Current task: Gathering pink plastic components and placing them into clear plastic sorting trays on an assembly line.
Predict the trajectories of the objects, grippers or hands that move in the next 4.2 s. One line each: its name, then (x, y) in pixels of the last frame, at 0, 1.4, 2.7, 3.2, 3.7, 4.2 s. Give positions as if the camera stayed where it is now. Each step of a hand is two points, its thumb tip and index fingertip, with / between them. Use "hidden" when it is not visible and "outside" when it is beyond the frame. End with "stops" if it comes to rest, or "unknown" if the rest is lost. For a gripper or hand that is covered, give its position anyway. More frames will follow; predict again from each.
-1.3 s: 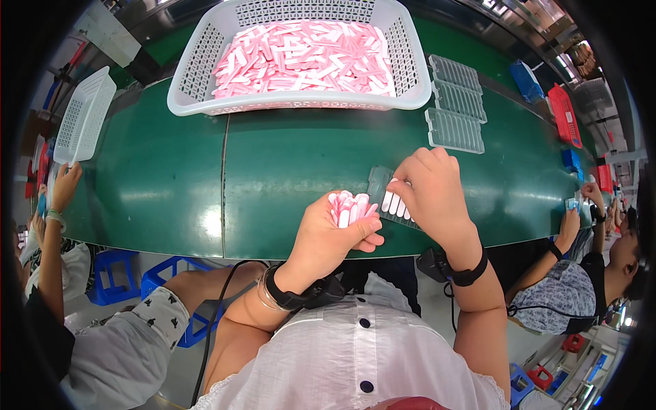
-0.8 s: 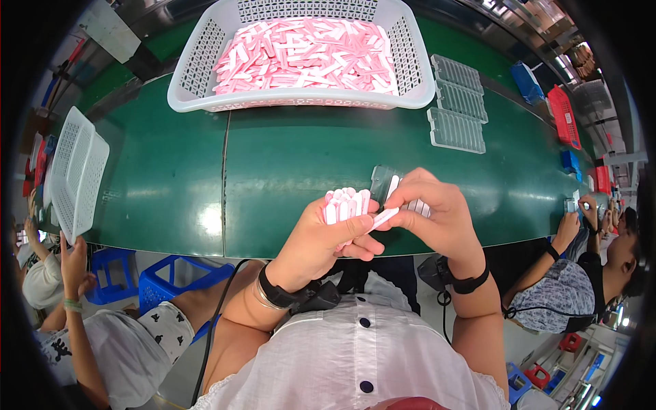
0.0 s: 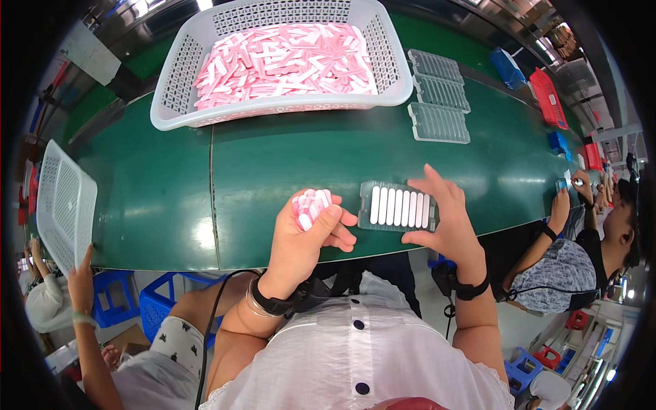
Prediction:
bunch of pink plastic components: (311, 206) (366, 223) (369, 229) (375, 228) (368, 226) (368, 228)
clear plastic sorting tray: (398, 207) (507, 191) stops
clear plastic sorting tray: (439, 123) (423, 169) (395, 202) (388, 198) stops
left hand: (335, 205)/(337, 200) (382, 238)/(385, 227) (394, 238)/(390, 226) (399, 237)/(393, 227) (393, 228)/(389, 224) (392, 233)/(386, 226)
right hand: (404, 244)/(424, 169) (418, 225)/(429, 178) (415, 227)/(424, 182) (408, 242)/(415, 231) (420, 200)/(427, 190) (414, 195)/(418, 187)

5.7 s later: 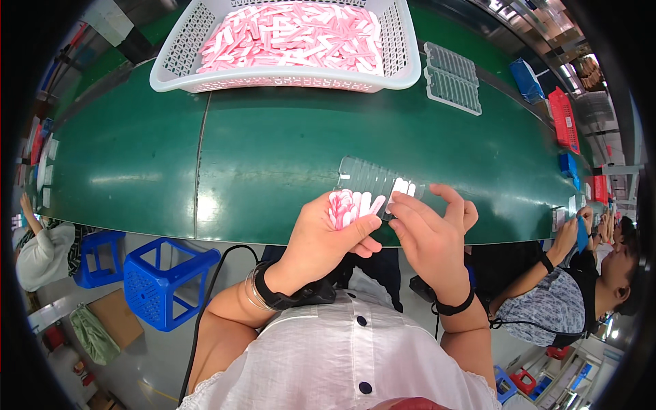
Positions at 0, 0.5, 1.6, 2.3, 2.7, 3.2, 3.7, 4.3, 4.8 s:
bunch of pink plastic components: (350, 208) (360, 211) (343, 211) (330, 214) (334, 209) (334, 209) (316, 204) (314, 206) (320, 204)
left hand: (376, 219)/(370, 211) (380, 224)/(379, 214) (367, 227)/(373, 217) (361, 225)/(361, 220) (360, 222)/(352, 210) (351, 216)/(358, 209) (332, 204)/(340, 203) (338, 211)/(338, 206) (339, 214)/(347, 205)
right hand: (401, 222)/(401, 210) (391, 217)/(398, 198) (387, 218)/(386, 210) (400, 198)/(408, 194) (381, 193)/(387, 178) (375, 210)/(380, 203) (377, 182)/(385, 173) (366, 205)/(368, 198) (366, 198)/(361, 188)

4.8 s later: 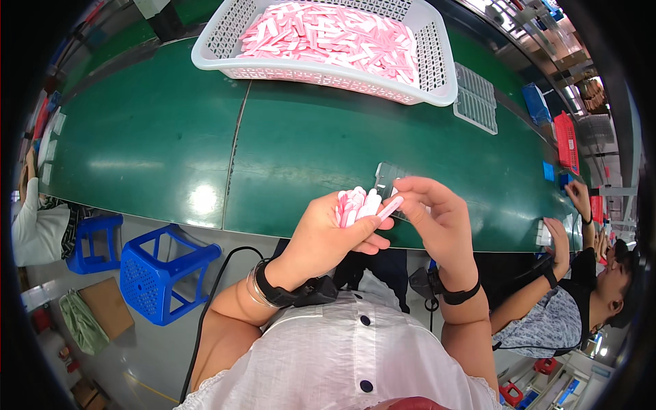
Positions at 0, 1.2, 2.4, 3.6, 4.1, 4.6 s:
bunch of pink plastic components: (357, 206) (329, 202) (320, 204) (338, 226) (381, 222) (379, 221)
clear plastic sorting tray: hidden (521, 169) (521, 169) (482, 162) (399, 195) (398, 195)
clear plastic sorting tray: (408, 193) (420, 195) (457, 213) (515, 218) (515, 218) hidden
left hand: (377, 217)/(381, 209) (350, 208)/(351, 197) (336, 201)/(338, 191) (340, 240)/(356, 233) (398, 236)/(401, 233) (404, 236)/(406, 236)
right hand: (402, 203)/(398, 194) (394, 233)/(422, 187) (453, 244)/(490, 193) (499, 183)/(499, 156) (413, 235)/(424, 202) (413, 238)/(420, 232)

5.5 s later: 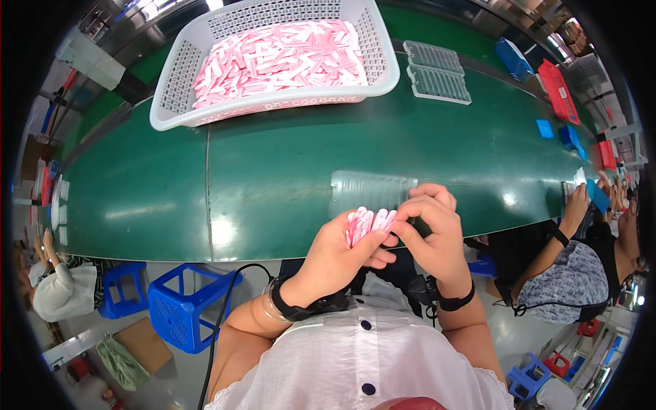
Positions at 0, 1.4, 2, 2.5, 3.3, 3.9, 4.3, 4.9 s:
bunch of pink plastic components: (367, 224) (371, 221) (361, 215) (357, 215) (351, 222) (345, 221) (335, 214) (339, 215)
left hand: (379, 229)/(384, 223) (387, 230)/(388, 220) (381, 221)/(379, 217) (371, 221)/(377, 213) (371, 231)/(376, 225) (365, 223)/(374, 218) (353, 215)/(360, 208) (354, 212)/(363, 209)
right hand: (395, 224)/(400, 217) (403, 225)/(403, 212) (397, 201)/(401, 194) (404, 205)/(405, 197) (394, 223)/(393, 216) (378, 216)/(375, 209) (384, 212)/(381, 194) (371, 209)/(373, 195)

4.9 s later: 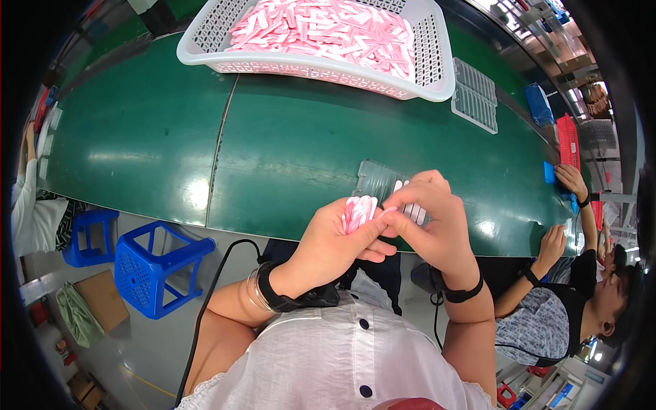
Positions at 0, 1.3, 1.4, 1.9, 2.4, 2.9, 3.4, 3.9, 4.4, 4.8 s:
bunch of pink plastic components: (360, 212) (352, 222) (357, 229) (356, 221) (351, 217) (324, 205) (336, 222) (313, 214) (292, 202) (323, 206)
left hand: (378, 213)/(383, 211) (372, 229)/(383, 237) (372, 236)/(380, 244) (374, 231)/(376, 226) (370, 225)/(375, 216) (345, 206)/(350, 201) (355, 232)/(362, 230) (331, 216)/(335, 215) (319, 204)/(324, 202) (352, 218)/(358, 206)
right hand: (396, 214)/(403, 202) (390, 228)/(396, 221) (395, 232)/(400, 224) (398, 223)/(395, 203) (395, 221)/(398, 210) (388, 214)/(389, 207) (377, 226)/(378, 208) (383, 211)/(388, 207) (383, 193)/(390, 193) (376, 227)/(372, 210)

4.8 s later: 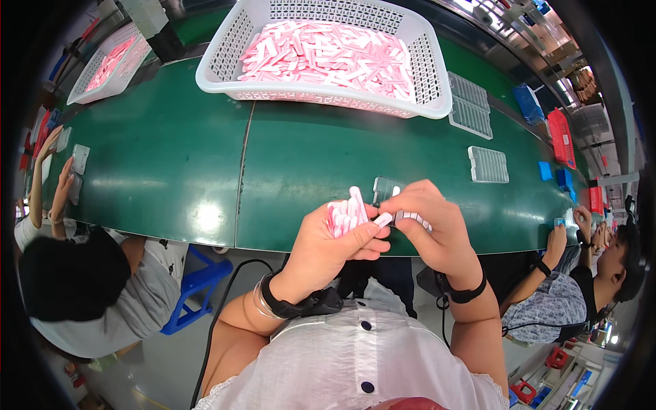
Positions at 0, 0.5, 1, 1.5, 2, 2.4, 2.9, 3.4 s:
bunch of pink plastic components: (346, 215) (341, 217) (321, 214) (322, 218) (321, 220) (320, 215) (380, 222) (382, 226)
clear plastic sorting tray: (407, 206) (407, 206) (407, 206) (407, 206) (410, 207) (422, 221) (477, 217) (520, 213)
clear plastic sorting tray: (489, 165) (489, 165) (489, 165) (489, 165) (489, 165) (489, 165) (487, 165) (418, 202)
left hand: (374, 224)/(376, 214) (366, 216)/(368, 210) (345, 209)/(348, 204) (346, 217)/(350, 210) (344, 218)/(348, 212) (342, 213)/(345, 206) (397, 225)/(399, 220) (406, 233)/(402, 223)
right hand: (395, 229)/(391, 214) (399, 227)/(401, 212) (396, 197)/(404, 185) (404, 235)/(411, 211) (402, 241)/(421, 183) (430, 252)/(455, 191) (489, 199)/(508, 169) (417, 247)/(422, 215)

